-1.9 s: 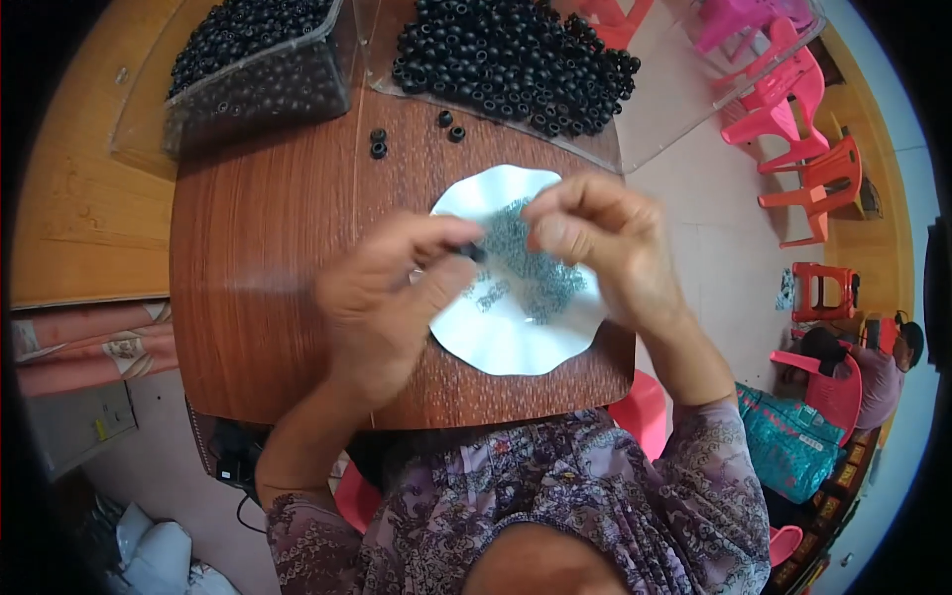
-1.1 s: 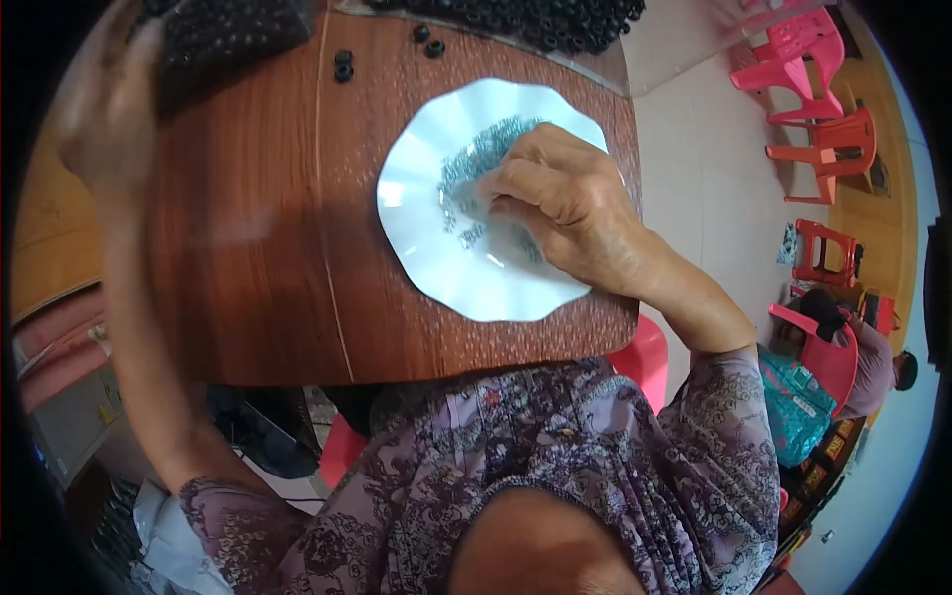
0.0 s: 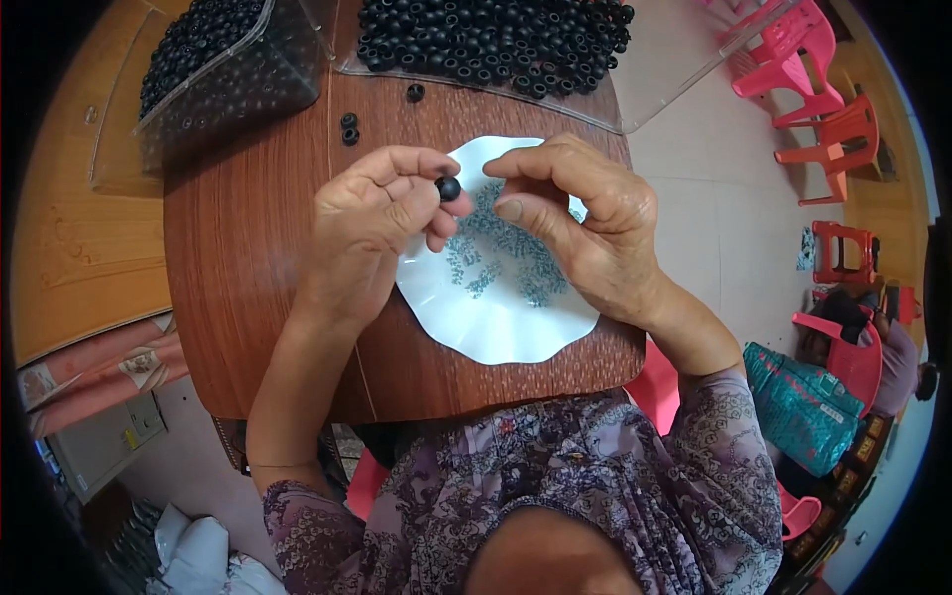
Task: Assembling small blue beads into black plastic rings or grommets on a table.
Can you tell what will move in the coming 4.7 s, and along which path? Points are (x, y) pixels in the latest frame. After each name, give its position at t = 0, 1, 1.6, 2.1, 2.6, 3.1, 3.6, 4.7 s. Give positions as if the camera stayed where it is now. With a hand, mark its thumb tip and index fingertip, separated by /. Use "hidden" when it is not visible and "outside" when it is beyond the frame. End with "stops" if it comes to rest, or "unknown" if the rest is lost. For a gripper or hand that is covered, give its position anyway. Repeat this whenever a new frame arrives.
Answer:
black plastic bead: (446, 189) (462, 231) (418, 210) (416, 208) (456, 229) (461, 233) (453, 227) (470, 253)
tiny bluish spring: hidden hidden hidden hidden hidden (478, 241) (479, 250) (485, 286)
left hand: (430, 177)/(453, 166) (451, 231)/(467, 205) (415, 213)/(431, 188) (412, 209)/(425, 186) (453, 230)/(463, 209) (463, 242)/(466, 211) (457, 233)/(457, 206) (478, 255)/(475, 239)
right hand: (506, 207)/(505, 181) (498, 227)/(465, 211) (514, 238)/(503, 226) (498, 266)/(492, 255) (519, 247)/(521, 232) (494, 245)/(497, 232) (488, 266)/(491, 238) (522, 303)/(490, 303)

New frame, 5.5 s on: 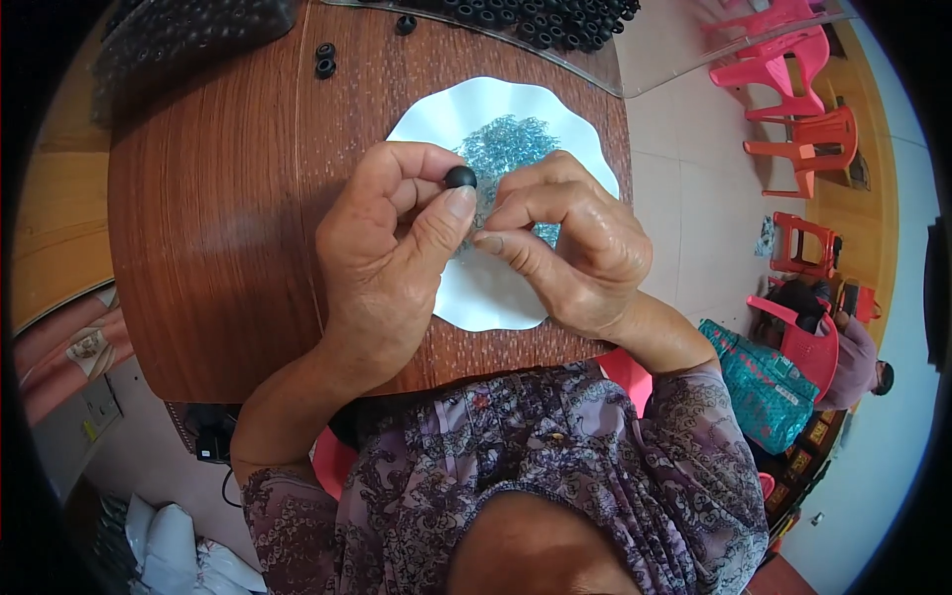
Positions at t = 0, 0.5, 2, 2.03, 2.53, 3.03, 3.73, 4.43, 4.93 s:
black plastic bead: (460, 180) (466, 195) (474, 196) (474, 196) (460, 185) (467, 188) (468, 190) (458, 164) (460, 165)
small black plastic plug: hidden hidden hidden hidden hidden hidden hidden (485, 111) (487, 164)
left hand: (468, 199)/(459, 172) (466, 208)/(459, 191) (468, 207)/(472, 175) (467, 210)/(471, 175) (460, 195)/(466, 172) (456, 194)/(465, 175) (459, 190)/(471, 175) (440, 166)/(454, 148) (445, 169)/(459, 147)
right hand: (490, 233)/(507, 216) (501, 255)/(499, 239) (500, 218)/(507, 195) (499, 218)/(506, 195) (481, 188)/(495, 181) outside outside (501, 115)/(495, 83) (499, 173)/(498, 146)

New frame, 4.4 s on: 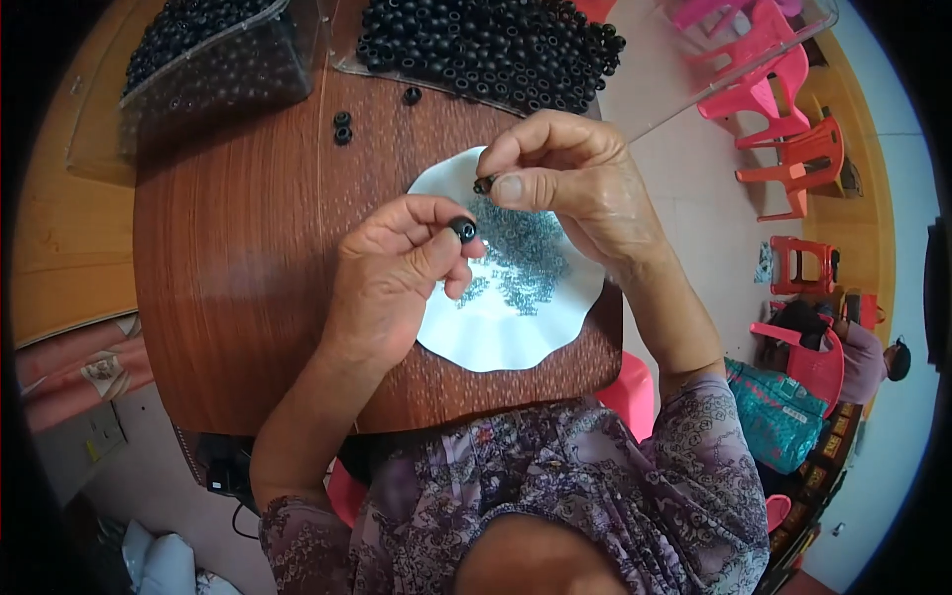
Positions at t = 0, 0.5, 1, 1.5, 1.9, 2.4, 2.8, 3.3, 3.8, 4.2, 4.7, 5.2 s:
black plastic bead: (463, 229) (464, 230) (473, 244) (489, 275) (497, 283) (492, 266) (494, 270) (399, 197) hidden hidden hidden hidden
black plastic bead: (411, 95) (411, 95) (411, 95) (411, 95) (411, 95) (411, 95) (411, 95) (411, 95) (415, 111) (420, 127) (448, 220) (432, 220)
small black plastic plug: (483, 184) (487, 230) (489, 250) (498, 273) (499, 270) (500, 265) (502, 271) hidden hidden hidden hidden hidden
left hand: (448, 231)/(459, 214) (452, 235)/(463, 214) (466, 249)/(470, 225) (478, 273)/(483, 254) (493, 284)/(500, 271) (476, 266)/(484, 245) (480, 268)/(489, 257) (377, 207)/(385, 170) unknown
right hand: (497, 188)/(491, 160) (497, 237)/(495, 215) (492, 261)/(487, 232) (499, 290)/(480, 263) (511, 308)/(491, 277) (510, 269)/(481, 239) (507, 275)/(484, 253) (498, 186)/(479, 146) (425, 104)/(404, 96) (442, 137)/(427, 117) (464, 237)/(468, 215) (501, 259)/(492, 251)

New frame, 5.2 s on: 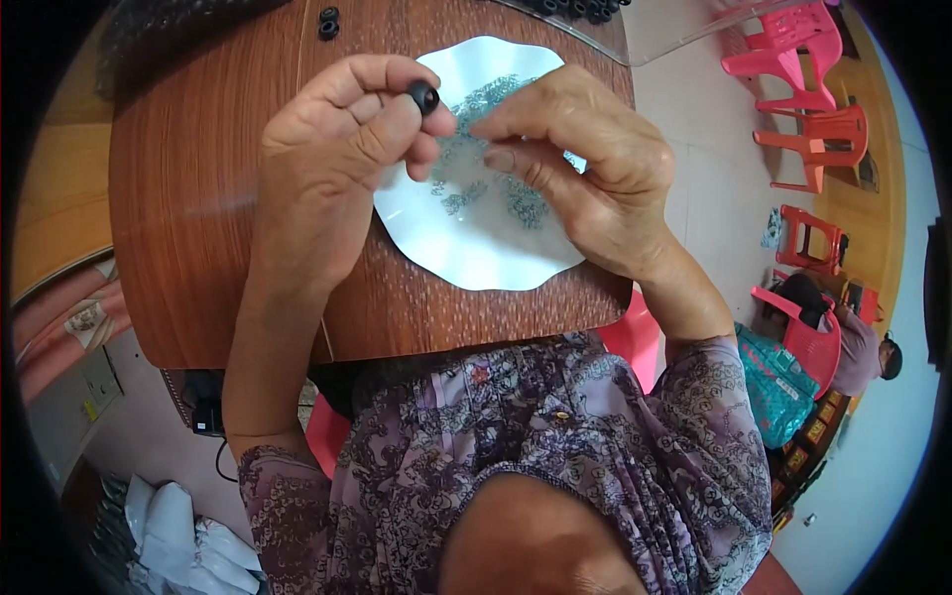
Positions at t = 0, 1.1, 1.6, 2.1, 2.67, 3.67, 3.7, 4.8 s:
black plastic bead: (422, 98) (425, 136) (408, 109) (418, 114) (448, 143) (448, 163) (445, 159) (441, 158)
left hand: (413, 104)/(431, 77) (423, 151)/(427, 119) (405, 118)/(410, 92) (415, 127)/(419, 98) (440, 151)/(452, 124) (444, 158)/(459, 139) (440, 162)/(459, 143) (427, 164)/(450, 150)
right hand: (506, 156)/(495, 141) (518, 180)/(512, 164) (501, 192)/(493, 174) (491, 195)/(488, 180) (476, 179)/(496, 149) (450, 178)/(491, 164) (451, 174)/(488, 167) outside

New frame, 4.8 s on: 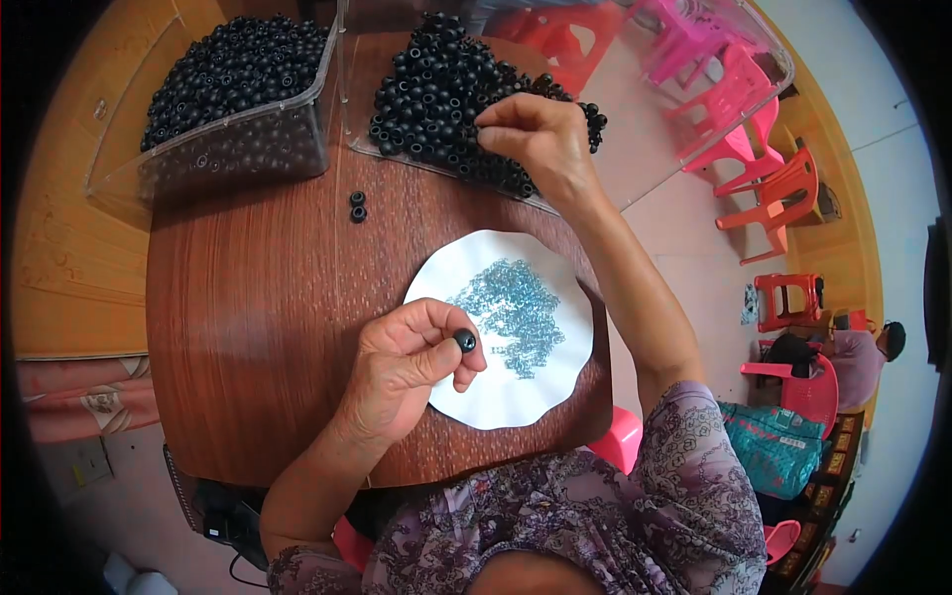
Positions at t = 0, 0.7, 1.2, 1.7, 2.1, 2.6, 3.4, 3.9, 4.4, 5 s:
small black plastic plug: hidden (489, 314) (481, 332) (482, 334) (484, 345) hidden hidden hidden hidden hidden
left hand: (454, 344)/(466, 330) (446, 328)/(460, 307) (453, 335)/(464, 310) (458, 336)/(464, 310) (464, 348)/(468, 324) (467, 342)/(473, 318) (456, 338)/(458, 313) (179, 77)/(172, 55) (359, 283)/(364, 263) (357, 248)/(355, 228)
right hand: (487, 137)/(482, 121) (495, 326)/(494, 297) (482, 349)/(487, 325) (493, 336)/(493, 319) (488, 348)/(489, 327) (494, 349)/(465, 337) (497, 342)/(471, 291) (562, 336)/(545, 324) (524, 334)/(516, 327) (497, 348)/(492, 339)

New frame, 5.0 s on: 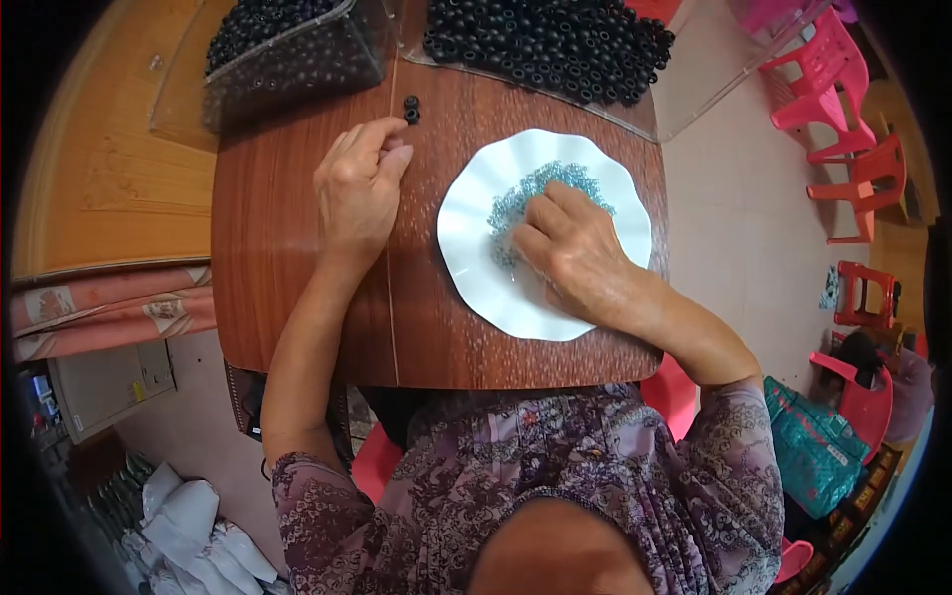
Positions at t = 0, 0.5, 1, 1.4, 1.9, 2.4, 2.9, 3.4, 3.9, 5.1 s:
black plastic bead: (412, 116) (408, 123) (468, 196) (527, 234) (519, 260) (530, 239) (541, 252) (521, 246) (519, 247) hidden
left hand: (404, 148)/(403, 129) (413, 131)/(409, 117) (458, 196)/(469, 174) (506, 232)/(530, 203) (511, 268)/(523, 232) (523, 244)/(528, 223) (542, 259)/(543, 238) (513, 249)/(528, 236) (510, 248)/(523, 235) unknown
right hand: (545, 257)/(537, 245) (554, 259)/(563, 244) (556, 252)/(560, 239) (566, 255)/(565, 237) (550, 279)/(550, 261) (555, 261)/(558, 243) (548, 265)/(564, 242) (593, 1)/outside (595, 4)/outside (569, 9)/outside

